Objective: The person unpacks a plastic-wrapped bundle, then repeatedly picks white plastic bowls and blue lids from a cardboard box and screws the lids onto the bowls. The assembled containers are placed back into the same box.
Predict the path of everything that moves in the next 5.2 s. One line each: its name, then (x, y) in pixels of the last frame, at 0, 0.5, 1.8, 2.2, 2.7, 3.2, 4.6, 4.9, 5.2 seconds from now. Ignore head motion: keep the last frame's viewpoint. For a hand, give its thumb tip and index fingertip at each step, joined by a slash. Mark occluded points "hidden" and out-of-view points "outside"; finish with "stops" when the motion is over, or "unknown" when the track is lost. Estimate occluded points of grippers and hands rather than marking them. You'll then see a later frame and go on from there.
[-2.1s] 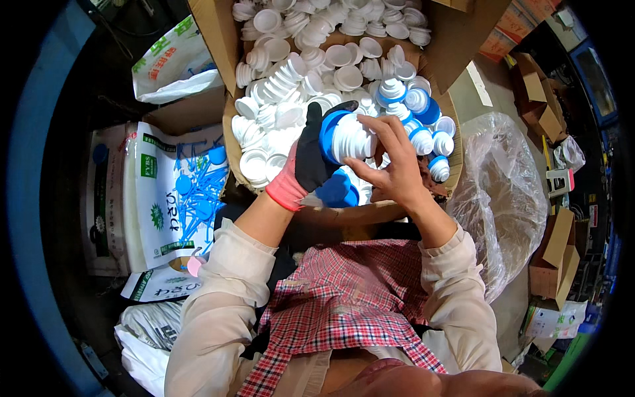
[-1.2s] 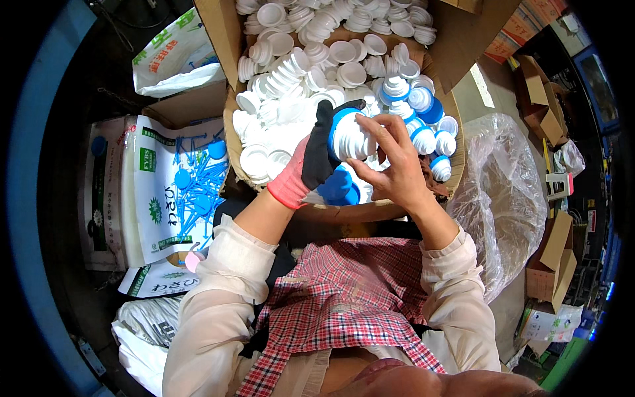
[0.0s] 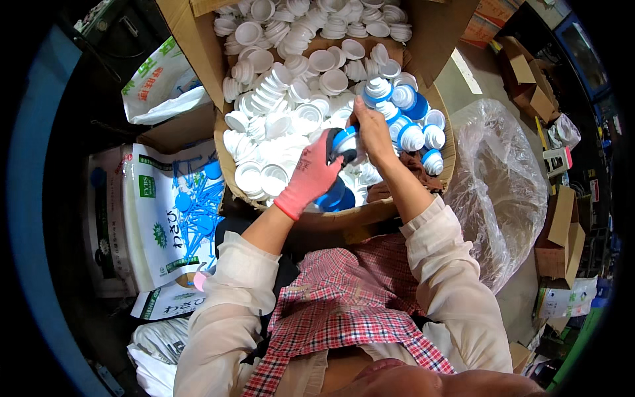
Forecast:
white ribbed plastic bowl: (349, 146) (341, 131) hidden hidden (348, 158) stops
blue round lid: (342, 139) (334, 121) (355, 148) stops
white ribbed plastic bowl: hidden hidden hidden (354, 127) (384, 122) (355, 133) (338, 132) (359, 148) (357, 152)
blue round lid: (331, 193) (331, 193) (290, 128) (308, 131) (310, 118) (315, 126) (323, 126) (352, 138) (352, 144)
left hand: (340, 158)/(329, 129) (331, 135)/(328, 123) (268, 109)/(308, 104) (276, 105)/(329, 107) (279, 108)/(306, 94) (332, 143)/(311, 106) (343, 147)/(329, 108) (347, 162)/(343, 134) (348, 163)/(345, 138)
right hand: (356, 100)/(350, 128) (370, 100)/(353, 110) (353, 172)/(347, 170) (369, 137)/(374, 129) (402, 142)/(390, 102) (356, 162)/(358, 113) (344, 155)/(349, 115) (374, 106)/(362, 128) (364, 105)/(362, 134)

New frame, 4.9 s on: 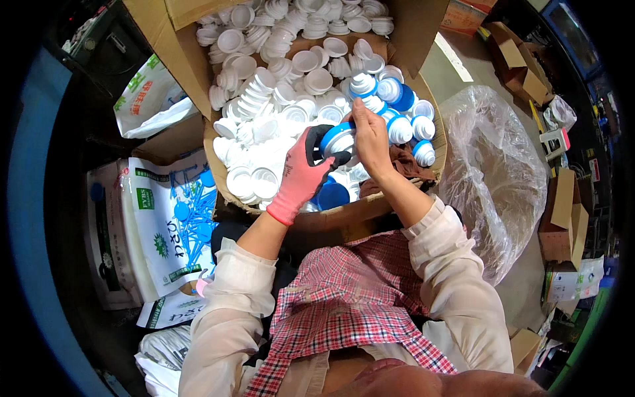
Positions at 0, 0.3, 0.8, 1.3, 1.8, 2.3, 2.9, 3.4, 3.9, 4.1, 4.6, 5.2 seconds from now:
white ribbed plastic bowl: (343, 145) (342, 149) (322, 130) (316, 138) (321, 150) (329, 160) (364, 302) (363, 162) (355, 186) stops
blue round lid: (335, 136) (336, 142) (319, 118) (305, 133) (311, 142) (318, 154) (353, 291) (359, 240) (364, 184) stops
blue round lid: (333, 197) (333, 197) (333, 197) (333, 197) (333, 197) (333, 197) (333, 197) (333, 197) (301, 136) (251, 111) (284, 118) (314, 124)
white ribbed plastic bowl: hidden hidden hidden hidden hidden hidden hidden hidden hidden hidden (330, 122) (350, 144)
left hand: (333, 160)/(327, 132) (335, 161)/(330, 136) (304, 125)/(310, 124) (309, 134)/(317, 117) (325, 158)/(319, 126) (314, 143)/(321, 140) (341, 303)/(349, 281) (317, 170)/(314, 149) (290, 136)/(286, 129) (249, 116)/(250, 103) (273, 115)/(292, 102) (288, 113)/(306, 116)
right hand: (355, 102)/(347, 125) (346, 102)/(348, 131) (343, 116)/(335, 116) (331, 141)/(332, 119) (320, 172)/(320, 133) (329, 179)/(328, 138) (361, 313)/(360, 291) (365, 166)/(363, 146) (342, 148)/(337, 136) (311, 122)/(315, 111) (342, 111)/(344, 106) (353, 173)/(340, 152)

